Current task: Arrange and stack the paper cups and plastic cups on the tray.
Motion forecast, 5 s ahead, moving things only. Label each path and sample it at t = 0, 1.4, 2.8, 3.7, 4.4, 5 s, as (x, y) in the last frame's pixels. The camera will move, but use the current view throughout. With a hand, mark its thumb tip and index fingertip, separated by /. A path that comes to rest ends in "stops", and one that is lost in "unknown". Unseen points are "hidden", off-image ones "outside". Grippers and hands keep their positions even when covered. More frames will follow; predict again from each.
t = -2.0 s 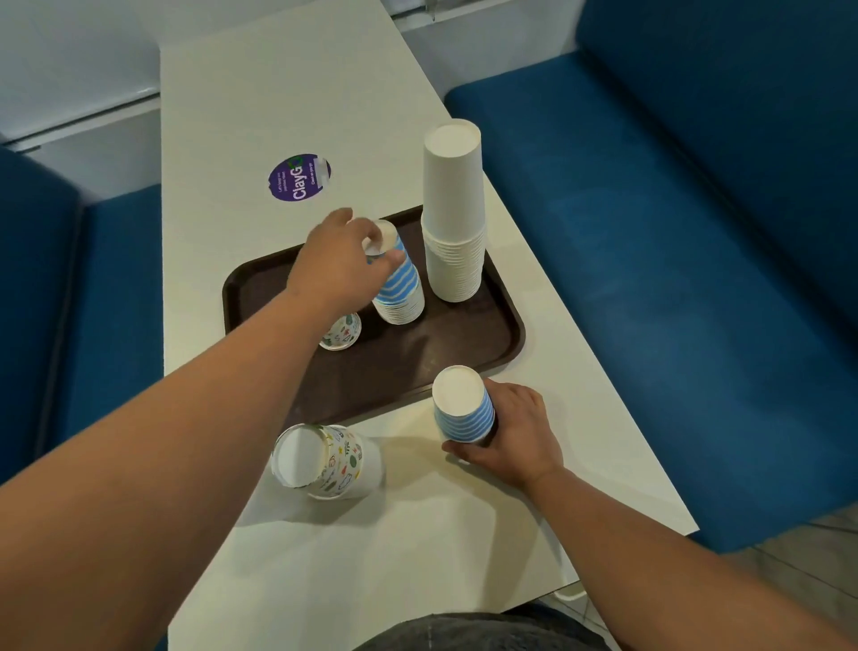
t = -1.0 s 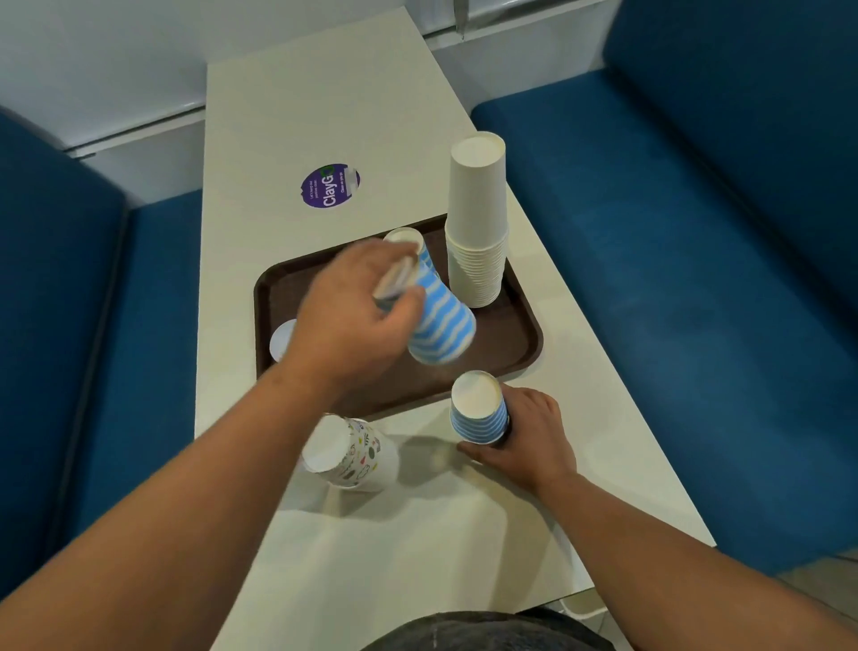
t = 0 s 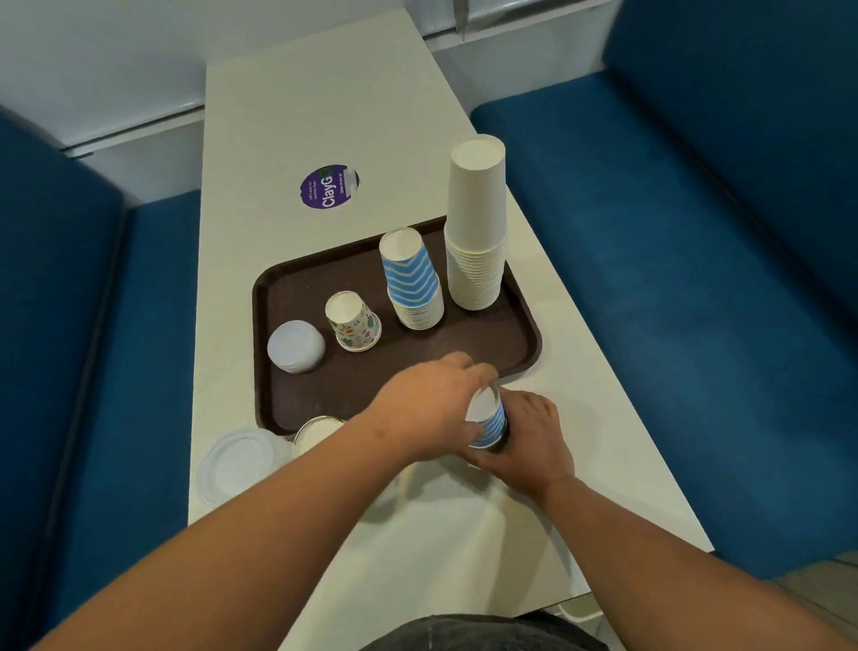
stack of blue striped paper cups: (488, 425) (471, 409) (471, 408) (472, 410) (472, 410) (480, 418)
blue striped paper cup: (485, 415) (415, 265) hidden hidden hidden hidden
blue striped paper cup: hidden hidden (413, 261) (406, 240) hidden hidden
blue striped paper cup: hidden hidden hidden (438, 320) (409, 261) (409, 261)
left hand: (483, 424)/(493, 371) (440, 287)/(424, 254) (416, 247)/(397, 235) (421, 290)/(428, 258) (419, 252)/(412, 233) (457, 394)/(457, 356)

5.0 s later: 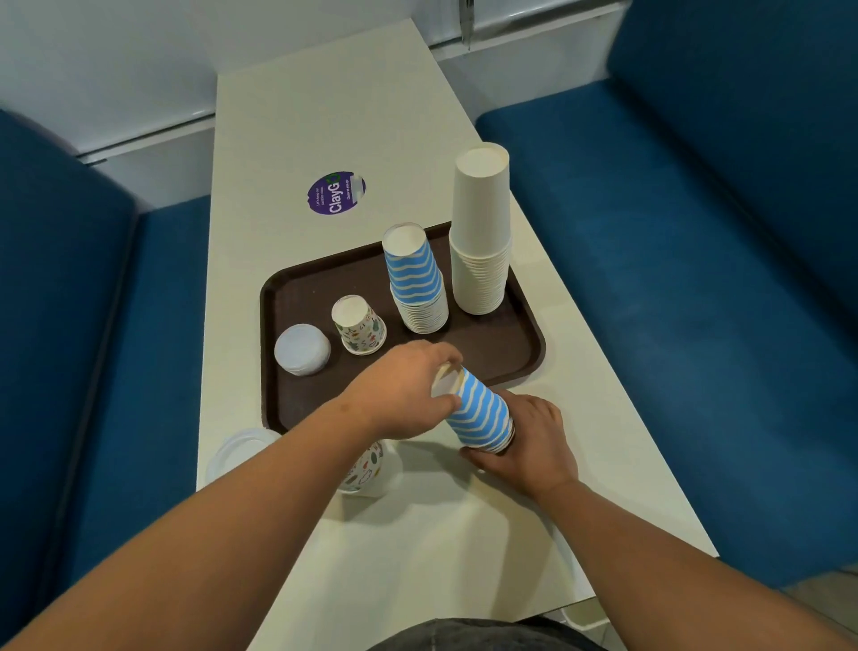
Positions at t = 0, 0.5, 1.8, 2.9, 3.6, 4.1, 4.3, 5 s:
stack of blue striped paper cups: (484, 421) (473, 411) (484, 419) (487, 420) (477, 410) (480, 409) (492, 413) (385, 190)
blue striped paper cup: (472, 405) (388, 187) (413, 258) hidden hidden hidden hidden hidden
blue striped paper cup: hidden hidden (452, 359) (412, 265) (412, 265) hidden hidden hidden
blue striped paper cup: hidden hidden hidden (482, 407) (399, 194) (414, 266) stops
left hand: (461, 398)/(461, 359) (373, 161)/(364, 139) (446, 331)/(444, 294) (475, 395)/(473, 354) (383, 165)/(379, 144) (442, 263)/(427, 244) (491, 410)/(482, 363) (379, 186)/(366, 142)
right hand: (465, 449)/(480, 403) (461, 452)/(480, 407) (466, 450)/(484, 403) (463, 451)/(484, 400) (463, 449)/(481, 401) (464, 447)/(484, 402) (464, 447)/(482, 407) (461, 439)/(511, 382)

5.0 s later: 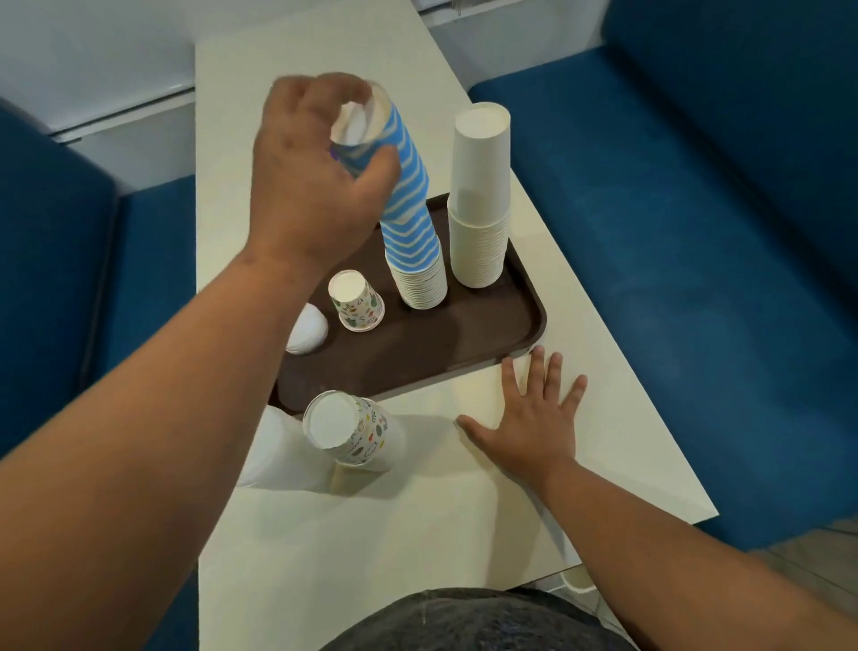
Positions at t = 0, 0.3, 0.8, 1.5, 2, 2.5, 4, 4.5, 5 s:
stack of blue striped paper cups: (383, 150) (409, 215) (407, 232) stops
stack of floral paper cups: (354, 431) (354, 431) (354, 431) (404, 434) (407, 415) (409, 408) (417, 425) (413, 422) (424, 447)
floral paper cup: hidden hidden hidden (409, 404) (314, 320) (345, 301) (349, 330) hidden hidden
floral paper cup: hidden hidden hidden hidden hidden hidden (333, 290) (346, 328) (337, 342)
left hand: (379, 143)/(363, 97) (403, 196)/(387, 174) (393, 364)/(388, 314) (423, 409)/(429, 333) (321, 298)/(309, 248) (353, 295)/(340, 276) (346, 255)/(334, 222) (364, 286)/(352, 273) (431, 409)/(430, 354)
right hand: (464, 411)/(512, 354) (464, 411)/(509, 352) (473, 442)/(474, 421) (404, 450)/(423, 407) (406, 450)/(428, 397) (407, 448)/(434, 390) (414, 445)/(436, 397) stops

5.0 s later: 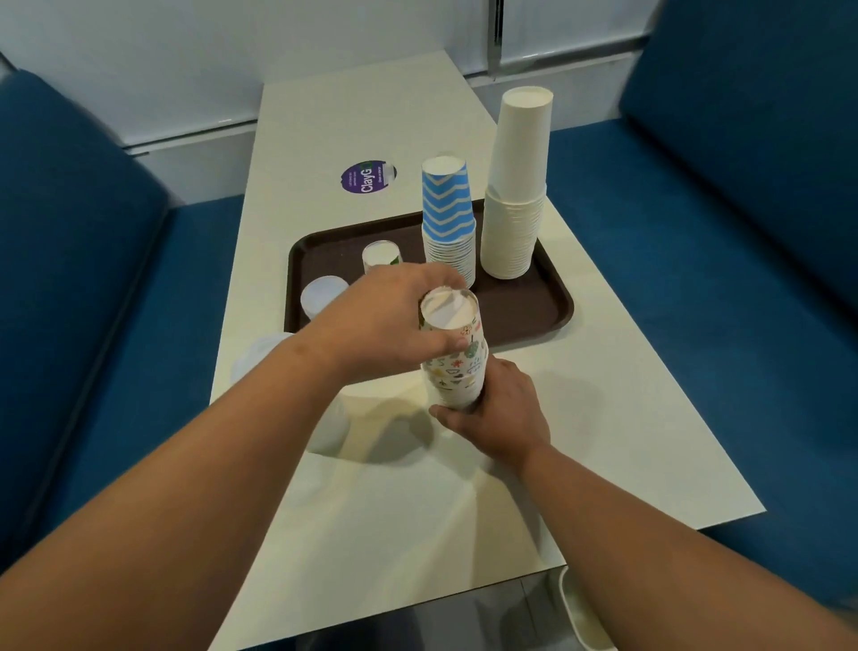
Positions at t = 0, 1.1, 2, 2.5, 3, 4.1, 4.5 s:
floral paper cup: (453, 336) (390, 271) hidden hidden hidden hidden hidden
floral paper cup: hidden hidden (432, 260) (393, 261) (393, 254) (393, 254) hidden
floral paper cup: hidden hidden hidden hidden hidden (384, 208) (393, 269)
left hand: (466, 334)/(469, 284) (403, 247)/(385, 238) (434, 256)/(420, 220) (397, 243)/(376, 230) (466, 299)/(451, 262) (398, 202)/(368, 162) (401, 265)/(377, 241)

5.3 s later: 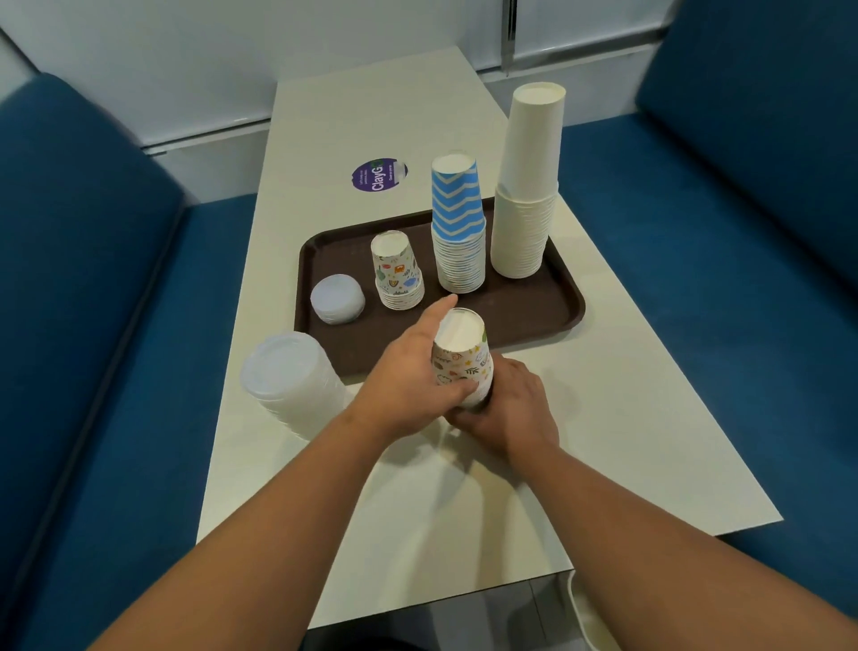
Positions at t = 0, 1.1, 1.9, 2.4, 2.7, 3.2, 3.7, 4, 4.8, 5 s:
floral paper cup: (461, 349) (460, 329) (401, 265) (398, 260) (398, 260) (398, 260) hidden hidden hidden hidden
floral paper cup: hidden hidden hidden (462, 350) (458, 337) (362, 180) (396, 249) stops
floral paper cup: hidden hidden hidden hidden hidden hidden hidden hidden (456, 335) (433, 289)
left hand: (478, 388)/(456, 293) (477, 364)/(456, 269) (409, 264)/(385, 240) (484, 406)/(449, 304) (475, 385)/(442, 289) (403, 212)/(317, 158) (415, 275)/(335, 235) (479, 382)/(404, 311) (478, 381)/(436, 310) (463, 331)/(408, 275)

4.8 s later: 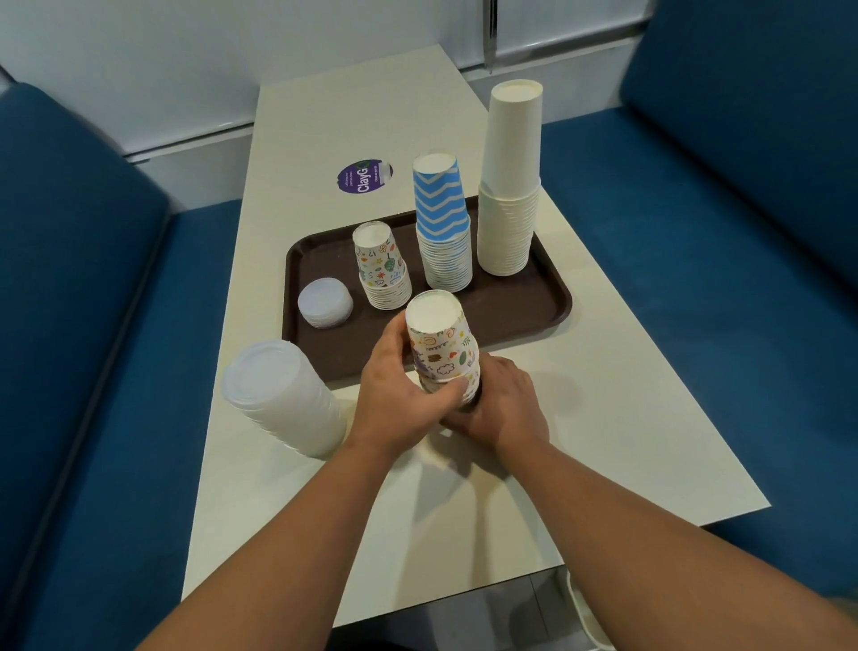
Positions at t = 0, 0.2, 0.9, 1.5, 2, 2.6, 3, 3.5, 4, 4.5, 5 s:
stack of floral paper cups: (454, 377) (454, 372) (448, 369) (453, 373) (450, 367) (450, 367) (452, 371) (454, 378) (451, 371) (451, 370) (442, 363)
floral paper cup: (441, 336) (416, 291) (377, 247) (375, 250) (375, 250) hidden hidden hidden hidden hidden hidden
floral paper cup: hidden hidden hidden (445, 344) (345, 183) (375, 242) (375, 242) (375, 242) (375, 242) hidden hidden
floral paper cup: hidden hidden hidden hidden hidden hidden (451, 363) (439, 329) (352, 185) (373, 237) (373, 237)
left hand: (466, 380)/(421, 311) (448, 331)/(391, 277) (403, 270)/(328, 243) (459, 345)/(432, 296) (353, 161)/(330, 151) (453, 292)/(433, 258) (466, 398)/(441, 313) (460, 360)/(434, 275) (371, 199)/(323, 142) (399, 234)/(372, 208) (450, 363)/(416, 318)

